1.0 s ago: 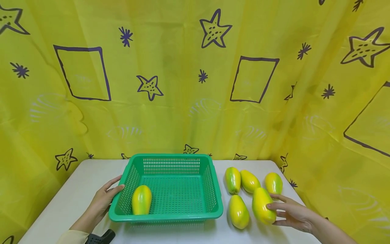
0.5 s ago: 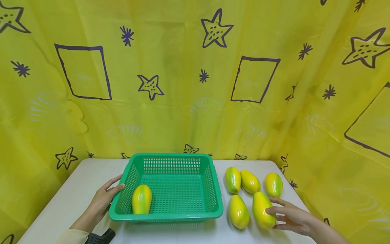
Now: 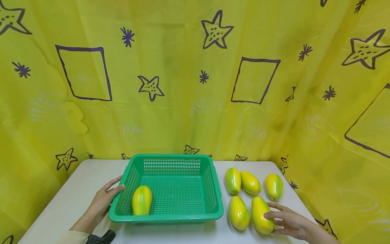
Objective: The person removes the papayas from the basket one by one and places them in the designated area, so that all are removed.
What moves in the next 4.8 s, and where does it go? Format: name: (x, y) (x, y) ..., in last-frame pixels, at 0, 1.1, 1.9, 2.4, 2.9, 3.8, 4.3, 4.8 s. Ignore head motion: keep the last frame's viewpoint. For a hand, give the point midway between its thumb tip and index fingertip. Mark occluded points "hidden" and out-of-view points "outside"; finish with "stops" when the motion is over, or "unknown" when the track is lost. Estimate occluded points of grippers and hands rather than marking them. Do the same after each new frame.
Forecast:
right hand: (269, 210) (265, 210) (267, 210) (271, 201) (247, 185) (175, 175) (157, 182) (149, 188)

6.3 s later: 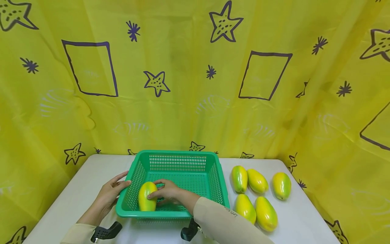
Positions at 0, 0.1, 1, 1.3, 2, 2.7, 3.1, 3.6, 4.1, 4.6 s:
yellow-green papaya: (147, 197) (148, 197) (148, 193) (149, 191) (172, 190) (190, 193) (201, 195) (214, 197) (227, 196) (240, 198)
right hand: (152, 192) (152, 192) (153, 187) (155, 185) (178, 183) (197, 184) (209, 186) (222, 188) (235, 188) (250, 190)

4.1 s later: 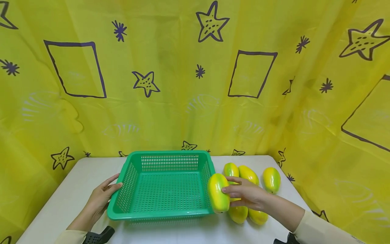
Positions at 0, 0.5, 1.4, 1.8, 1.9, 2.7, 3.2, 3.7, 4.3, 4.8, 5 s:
yellow-green papaya: (219, 193) (232, 195) (258, 197) (270, 199) (273, 201) (279, 205) (277, 206) (277, 208) (276, 210) stops
right hand: (227, 185) (241, 186) (269, 191) (281, 193) (283, 193) (288, 199) (286, 200) stops

